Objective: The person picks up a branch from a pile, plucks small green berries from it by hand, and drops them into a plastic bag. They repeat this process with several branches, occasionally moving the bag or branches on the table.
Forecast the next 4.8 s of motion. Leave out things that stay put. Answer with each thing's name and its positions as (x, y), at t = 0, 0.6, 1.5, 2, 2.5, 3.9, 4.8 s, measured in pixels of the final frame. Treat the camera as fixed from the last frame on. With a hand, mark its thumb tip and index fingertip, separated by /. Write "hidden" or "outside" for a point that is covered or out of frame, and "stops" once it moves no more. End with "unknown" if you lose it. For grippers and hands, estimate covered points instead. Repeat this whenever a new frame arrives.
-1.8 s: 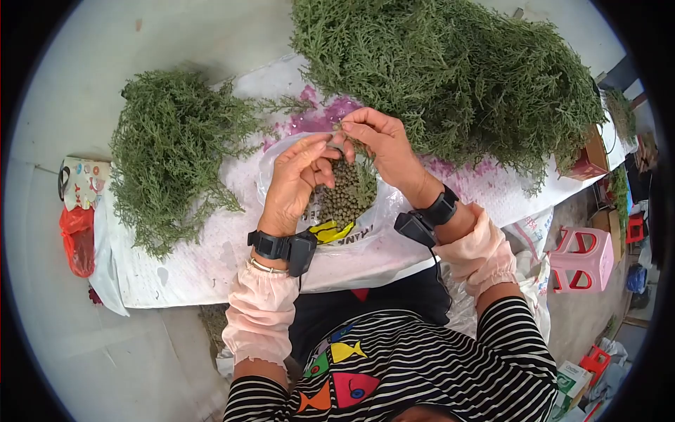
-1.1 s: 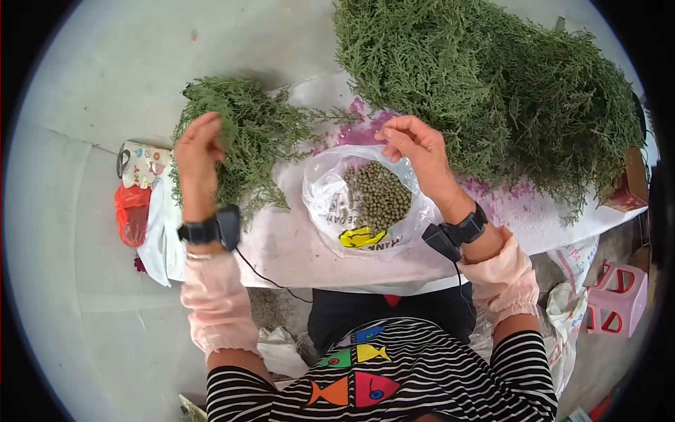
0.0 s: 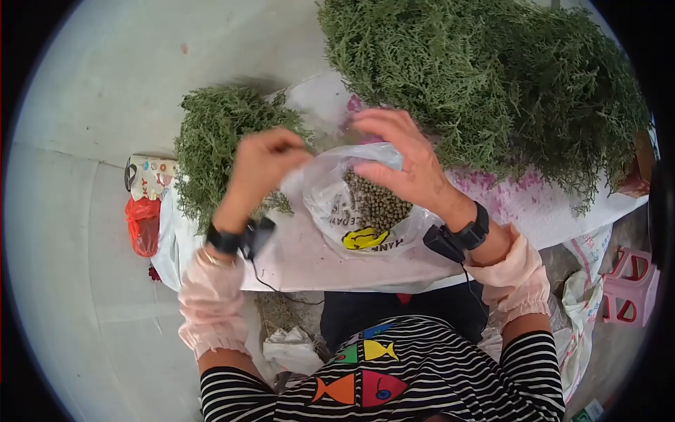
green cypress sprig: (333, 140) (375, 168) (373, 193) (375, 200) (382, 196) (403, 201) (393, 203)
left hand: (308, 157)/(304, 149) (349, 181)/(350, 167) (340, 176)/(343, 169) (351, 181)/(355, 180) (343, 180)/(343, 176) (353, 199)/(355, 194) (347, 173)/(354, 167)
right hand: (366, 152)/(367, 124) (369, 157)/(363, 151) (360, 183)/(362, 180) (355, 178)/(351, 168) (362, 169)/(355, 169) (367, 171)/(367, 174) (366, 172)/(367, 172)

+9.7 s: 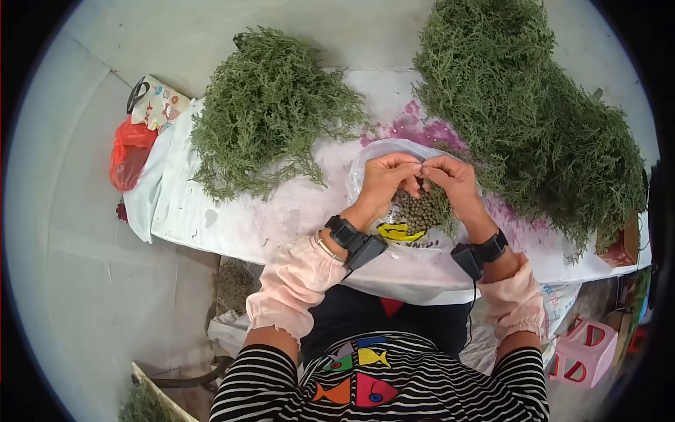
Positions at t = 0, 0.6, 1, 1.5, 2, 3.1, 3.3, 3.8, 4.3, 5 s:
green cypress sprig: (441, 204) (419, 184) hidden hidden hidden hidden hidden hidden hidden hidden
small pile of cypress sprigs: (269, 112) (269, 112) (269, 112) (248, 89) (239, 103) (251, 103) stops
green cypress sprig: hidden hidden hidden hidden hidden (476, 93) (461, 104) (463, 118) (456, 124) (426, 148)
left hand: (416, 165)/(420, 164) (388, 144)/(393, 143) (254, 49)/(255, 49) (253, 110)/(265, 87) (237, 123)/(247, 104) (464, 88)/(463, 79) (444, 102)/(442, 94) (457, 124)/(458, 111) (460, 134)/(458, 119) (426, 145)/(427, 151)
right hand: (428, 171)/(425, 171) (428, 165)/(424, 163) (439, 165)/(430, 162) (431, 169)/(427, 168) (428, 175)/(422, 172) (457, 156)/(454, 148) (477, 138)/(478, 122) (473, 139)/(471, 129) (465, 145)/(463, 135) (506, 136)/(512, 122)

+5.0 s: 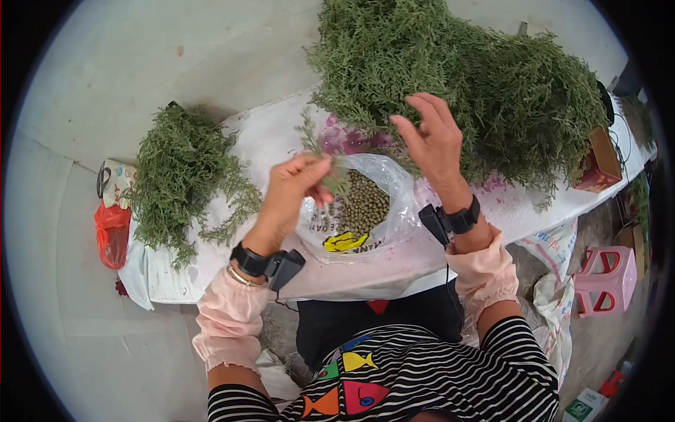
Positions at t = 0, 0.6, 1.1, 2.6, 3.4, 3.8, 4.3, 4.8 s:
green cypress sprig: (326, 164) (365, 186) (365, 188) (364, 181) (377, 189) (365, 195) stops
left hand: (322, 162)/(330, 164) (373, 193)/(379, 198) (371, 191)/(376, 197) (343, 167)/(344, 166) (345, 207)/(345, 197) (327, 180)/(334, 175) stops
right hand: (404, 118)/(407, 102) (365, 162)/(357, 154) (359, 169)/(351, 159) (354, 181)/(348, 170) (355, 171)/(352, 171) (351, 176)/(349, 175) stops

